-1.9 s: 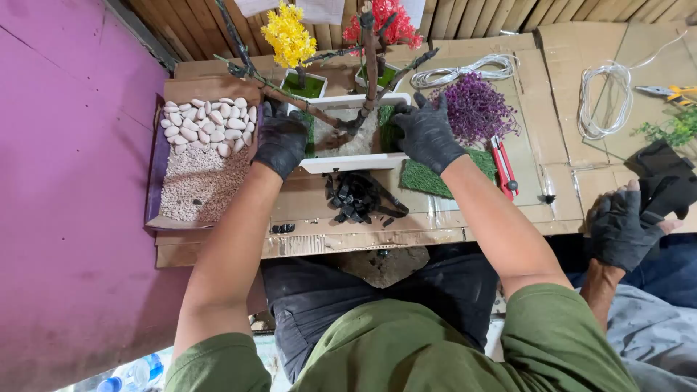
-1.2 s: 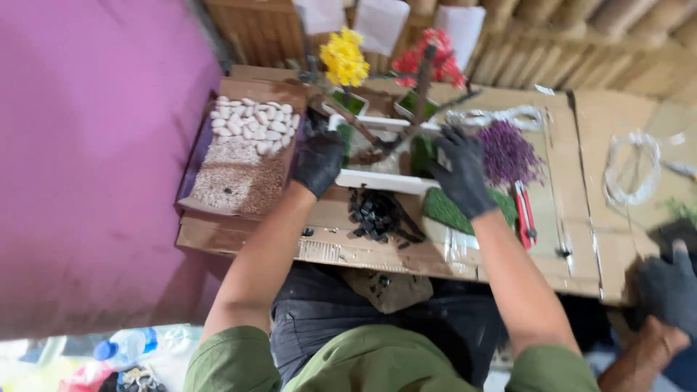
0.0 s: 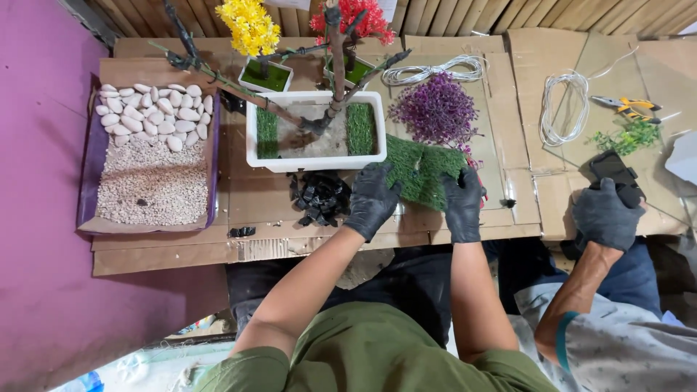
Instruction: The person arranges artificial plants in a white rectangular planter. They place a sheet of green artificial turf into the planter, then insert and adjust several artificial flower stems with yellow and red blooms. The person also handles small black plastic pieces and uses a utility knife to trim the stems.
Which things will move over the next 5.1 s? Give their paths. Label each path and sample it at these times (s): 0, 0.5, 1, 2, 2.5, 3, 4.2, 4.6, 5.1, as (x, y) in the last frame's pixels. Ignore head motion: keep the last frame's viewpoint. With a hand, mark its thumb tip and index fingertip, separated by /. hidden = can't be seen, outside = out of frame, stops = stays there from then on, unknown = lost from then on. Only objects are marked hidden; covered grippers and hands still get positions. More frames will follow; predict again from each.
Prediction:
green artificial turf sheet: (423, 172) (456, 165) (458, 159) (330, 169) (327, 153) (326, 142) (328, 136) (325, 137) (322, 136)
left hand: (400, 183)/(391, 166) (425, 192)/(401, 159) (416, 173)/(396, 139) (283, 159)/(272, 136) (274, 136)/(277, 127) (277, 124)/(276, 121) (319, 145)/(313, 132) (316, 126)/(310, 122) (310, 129)/(306, 122)
right hand: (437, 168)/(446, 163) (497, 166)/(515, 157) (514, 160)/(534, 154) (365, 148)/(379, 122) (355, 130)/(369, 110) (361, 115)/(366, 98) (361, 147)/(349, 115) (339, 140)/(337, 128) (339, 142)/(337, 128)

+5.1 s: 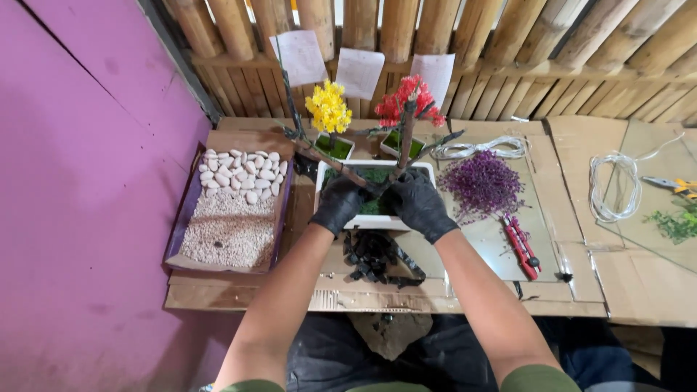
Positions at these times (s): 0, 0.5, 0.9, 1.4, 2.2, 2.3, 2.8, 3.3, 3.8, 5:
green artificial turf sheet: (376, 198) (375, 196) (373, 199) (375, 192) (375, 190) (375, 192) (377, 183) stops
long black rubber strip: (409, 262) (409, 262) (409, 262) (409, 262) (409, 262) (409, 262) (409, 262) (401, 251) (407, 245) (414, 225)
left hand: (365, 192)/(361, 186) (365, 192)/(365, 183) (370, 194)/(370, 181) (370, 190)/(366, 188) (374, 194)/(362, 175) (373, 197)/(364, 183) (355, 194)/(357, 186) (382, 255)/(383, 245) (369, 234)/(372, 228) (396, 209)/(399, 206)
right hand: (392, 204)/(391, 192) (390, 199)/(391, 188) (388, 201)/(389, 185) (389, 195)/(394, 183) (386, 190)/(390, 181) (386, 190)/(390, 183) (432, 222)/(431, 216) (412, 258)/(417, 256) (411, 248)/(413, 243) (415, 221)/(409, 215)

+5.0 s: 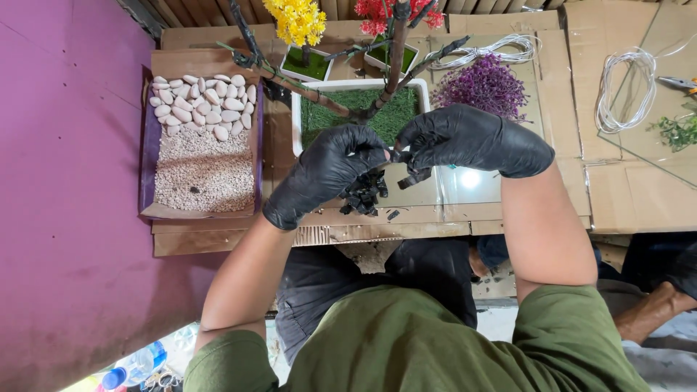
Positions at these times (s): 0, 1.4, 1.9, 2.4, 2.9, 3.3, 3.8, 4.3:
long black rubber strip: (407, 166) (415, 167) (412, 168) (403, 189) (429, 164) (428, 167) (410, 165) (420, 148)
left hand: (386, 150)/(389, 145) (393, 150)/(395, 152) (392, 157)/(393, 164) (390, 159)/(390, 149) (395, 153)/(395, 147) (386, 146)/(389, 140) (429, 197)/(419, 176) (370, 163)/(370, 160)
right hand: (408, 163)/(401, 155) (404, 162)/(397, 157) (405, 171)/(396, 158) (420, 170)/(418, 164) (434, 145)/(433, 139) (428, 144)/(428, 140) (447, 117)/(440, 114) (479, 117)/(483, 123)

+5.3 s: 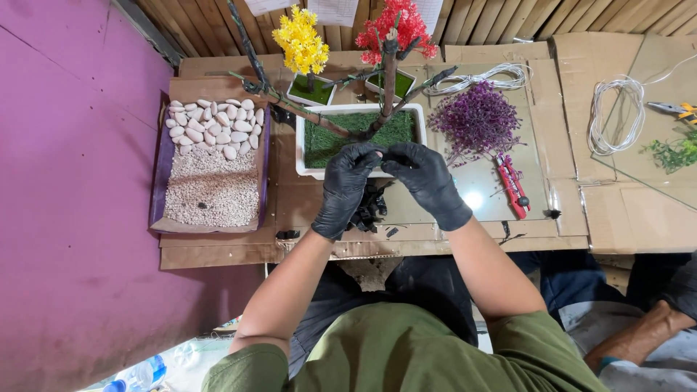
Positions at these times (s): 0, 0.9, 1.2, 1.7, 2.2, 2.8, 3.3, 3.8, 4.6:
long black rubber strip: (380, 159) (369, 141) (369, 134) (371, 132) (376, 138) (383, 136) (389, 134) (389, 130) (383, 121)
left hand: (384, 151)/(381, 146) (356, 156)/(354, 141) (359, 151)/(355, 129) (371, 139)/(366, 124) (372, 130)/(370, 121) (370, 132)/(371, 121) (370, 131)/(373, 123) (369, 131)/(372, 121) (367, 127)/(371, 119)
right hand: (379, 166)/(385, 147) (373, 146)/(376, 138) (368, 137)/(373, 130) (373, 137)/(378, 131) (376, 149)/(381, 146) (393, 152)/(398, 148) (403, 144)/(406, 138) (401, 132)/(405, 129) (382, 105)/(385, 103)

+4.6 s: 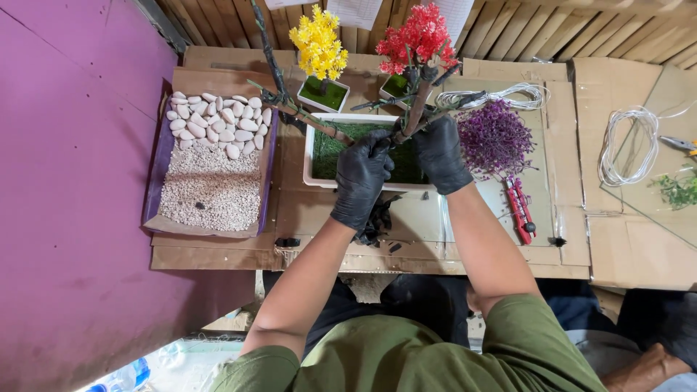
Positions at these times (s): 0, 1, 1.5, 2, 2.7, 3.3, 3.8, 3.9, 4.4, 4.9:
long black rubber strip: (401, 136) (381, 126) (374, 127) (382, 139) (379, 139) (392, 155) (402, 171) (403, 171) (402, 155) (404, 155)
left hand: (385, 142)/(389, 133) (387, 136)/(389, 129) (388, 133)/(389, 128) (384, 136)/(380, 127) (401, 140)/(392, 132) (382, 137)/(382, 124) (400, 149)/(383, 122) (403, 152)/(383, 124) (405, 147)/(389, 127) (390, 150)/(378, 122)
right hand: (402, 119)/(404, 117) (357, 111)/(359, 108) (346, 102)/(347, 99) (390, 166)/(396, 141) (380, 152)/(374, 143) (405, 173)/(397, 167) (419, 185)/(412, 181) (421, 189)/(413, 182) (406, 173)/(418, 151) (410, 175)/(416, 168)

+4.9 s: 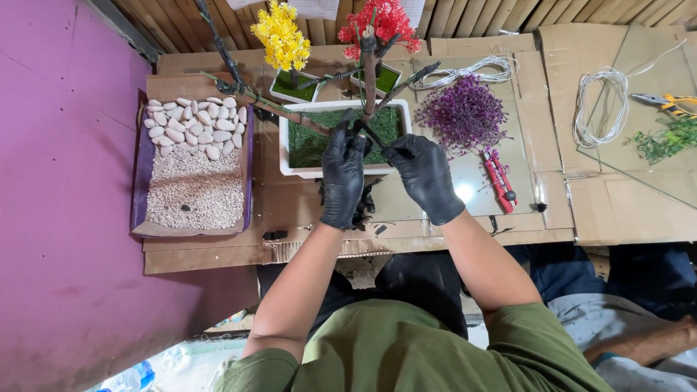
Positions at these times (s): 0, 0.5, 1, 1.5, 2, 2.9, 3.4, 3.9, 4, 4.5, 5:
long black rubber strip: (372, 136) (378, 129) (377, 115) (367, 116) (359, 109) (366, 113) (349, 124) (352, 126) (352, 129) (358, 133) (361, 124)
left hand: (358, 132)/(345, 107) (353, 121)/(357, 112) (354, 122)/(359, 114) (349, 119)/(359, 111) (356, 110)/(365, 114) (350, 117)/(350, 108) (342, 125)/(345, 117) (348, 134)/(346, 125) (351, 134)/(348, 123) (368, 151)/(367, 145) (349, 134)/(350, 120)
right hand: (381, 155)/(386, 148) (396, 142)/(398, 137) (393, 113)/(397, 110) (373, 96)/(374, 90) (365, 88)/(365, 78) (385, 109)/(386, 97) (386, 162)/(384, 147) (374, 158)/(371, 147) (373, 149)/(370, 143) (360, 126)/(365, 131) (375, 137)/(376, 132)

